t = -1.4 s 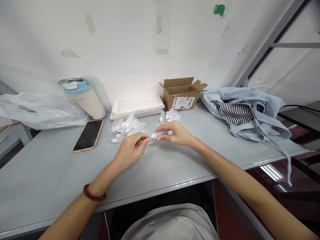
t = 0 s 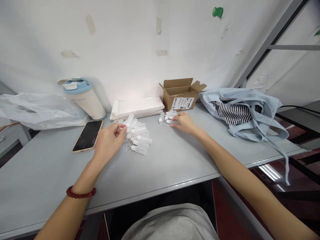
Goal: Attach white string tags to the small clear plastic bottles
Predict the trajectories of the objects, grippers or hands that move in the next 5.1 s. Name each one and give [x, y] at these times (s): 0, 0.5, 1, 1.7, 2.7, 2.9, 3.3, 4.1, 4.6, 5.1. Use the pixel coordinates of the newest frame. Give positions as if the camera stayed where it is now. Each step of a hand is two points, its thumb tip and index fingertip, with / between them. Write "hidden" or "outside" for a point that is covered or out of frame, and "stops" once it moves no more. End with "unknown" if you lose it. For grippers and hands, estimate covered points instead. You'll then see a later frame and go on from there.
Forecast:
small clear plastic bottle with white cap and string: [173, 122] [173, 119] [165, 123] [162, 130] [163, 131] [163, 131] [161, 133] [161, 132] [159, 133] [158, 134]
small clear plastic bottle with white cap and string: [162, 117] [160, 120] [152, 125] [147, 123] stops
left hand: [127, 129]/[126, 129] [133, 131]/[133, 131] [145, 136]/[146, 132] [149, 138]/[149, 147] [149, 139]/[149, 148] [149, 138]/[149, 148] [150, 140]/[150, 148] [150, 139]/[150, 137] [148, 138]/[148, 142] [148, 137]/[148, 144]
right hand: [172, 125]/[173, 123] [168, 120]/[167, 120] [166, 123]/[162, 125] [162, 132]/[158, 132] [161, 132]/[159, 133] [161, 132]/[158, 133] [159, 135]/[158, 136] [158, 135]/[156, 134] [157, 135]/[155, 133] [156, 136]/[154, 134]

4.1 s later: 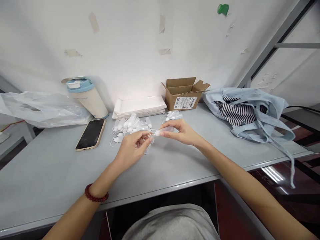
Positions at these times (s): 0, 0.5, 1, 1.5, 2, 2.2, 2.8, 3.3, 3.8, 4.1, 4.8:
small clear plastic bottle with white cap and string: [163, 131] [162, 133] [160, 133] [160, 131] [159, 132] [142, 119] hidden hidden hidden hidden hidden
small clear plastic bottle with white cap and string: hidden hidden hidden [172, 118] [172, 118] [172, 118] [171, 118] [165, 123] [161, 129] stops
left hand: [152, 138]/[152, 137] [151, 138]/[150, 141] [151, 136]/[150, 143] [148, 133]/[148, 142] [147, 135]/[147, 142] [131, 125]/[133, 130] [125, 124]/[126, 126] [135, 128]/[135, 129] [141, 131]/[142, 134] [146, 135]/[148, 138] [147, 136]/[148, 138]
right hand: [160, 134]/[159, 133] [159, 135]/[157, 133] [158, 135]/[156, 133] [158, 132]/[156, 132] [157, 133]/[155, 131] [162, 126]/[160, 118] [177, 121]/[166, 118] [164, 125]/[160, 121] [160, 132]/[156, 129] [160, 131]/[156, 131] [161, 131]/[157, 132]

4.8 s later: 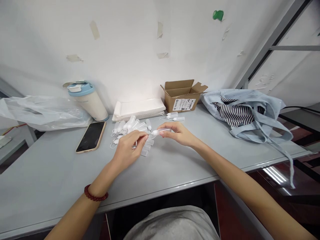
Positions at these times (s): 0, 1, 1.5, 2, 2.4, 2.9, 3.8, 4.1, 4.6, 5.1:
small clear plastic bottle with white cap and string: [149, 125] [149, 125] [149, 125] [149, 125] [149, 125] [149, 125] [149, 125] [149, 125] [158, 124] [168, 124]
small clear plastic bottle with white cap and string: [161, 132] [163, 139] [162, 134] [162, 137] [162, 139] [163, 134] [146, 122] hidden hidden hidden
left hand: [146, 138]/[148, 140] [151, 146]/[155, 148] [148, 139]/[151, 137] [149, 143]/[153, 144] [152, 146]/[155, 148] [151, 139]/[150, 133] [134, 130]/[135, 131] [128, 128]/[129, 128] [131, 128]/[133, 127] [141, 134]/[144, 132]
right hand: [160, 133]/[156, 133] [157, 141]/[159, 144] [159, 136]/[158, 137] [156, 138]/[158, 140] [156, 142]/[160, 143] [157, 135]/[159, 136] [157, 133]/[155, 123] [158, 127]/[152, 121] [156, 126]/[154, 127] [164, 127]/[163, 124]

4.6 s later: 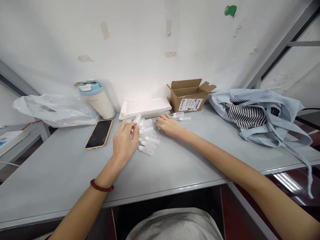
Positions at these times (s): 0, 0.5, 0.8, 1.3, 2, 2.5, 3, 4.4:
small clear plastic bottle with white cap and string: [165, 124] [174, 124] [170, 130] [168, 134] [167, 138] [166, 138] [168, 139] [168, 135]
left hand: [137, 127]/[139, 126] [148, 133]/[150, 131] [153, 136]/[155, 130] [152, 135]/[155, 137] [154, 136]/[155, 138] [154, 134]/[154, 138] [154, 136]/[155, 139] [155, 141]/[157, 146]
right hand: [162, 125]/[159, 127] [170, 127]/[169, 124] [167, 133]/[165, 132] [165, 136]/[164, 135] [163, 141]/[161, 139] [161, 139]/[163, 141] [160, 141]/[165, 143] [162, 136]/[166, 139]

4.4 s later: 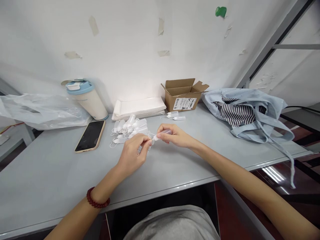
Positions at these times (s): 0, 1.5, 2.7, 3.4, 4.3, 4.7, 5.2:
small clear plastic bottle with white cap and string: [161, 135] [165, 130] hidden hidden hidden hidden hidden
small clear plastic bottle with white cap and string: [179, 118] [179, 118] [179, 118] [164, 129] [160, 134] stops
left hand: [150, 142]/[151, 146] [149, 137]/[151, 141] [133, 131]/[134, 131] [138, 131]/[139, 130] [146, 137]/[148, 139] [147, 138]/[149, 140] [148, 139]/[150, 141]
right hand: [156, 136]/[160, 139] [160, 130]/[163, 133] [179, 121]/[178, 116] [162, 130]/[162, 130] [158, 136]/[158, 135] [159, 137]/[158, 135] [160, 137]/[160, 136]

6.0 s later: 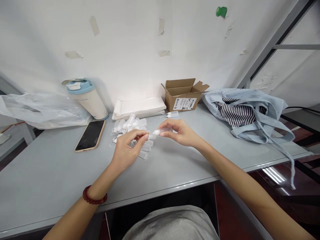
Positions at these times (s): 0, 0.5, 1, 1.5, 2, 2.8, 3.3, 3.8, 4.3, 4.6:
small clear plastic bottle with white cap and string: [162, 131] [162, 132] [162, 133] [161, 137] [161, 134] [161, 137] [152, 126] hidden hidden hidden
left hand: [147, 136]/[149, 136] [148, 136]/[150, 136] [148, 138]/[151, 139] [149, 140]/[152, 142] [147, 138]/[149, 138] [148, 140]/[151, 144] [139, 132]/[141, 134] [126, 128]/[128, 126] stops
right hand: [160, 133]/[159, 132] [160, 134]/[158, 132] [160, 135]/[158, 134] [158, 138]/[157, 137] [159, 136]/[158, 135] [158, 139]/[156, 137] [161, 128]/[159, 124] [174, 120]/[170, 116] [174, 120]/[171, 118] [174, 120]/[170, 115]

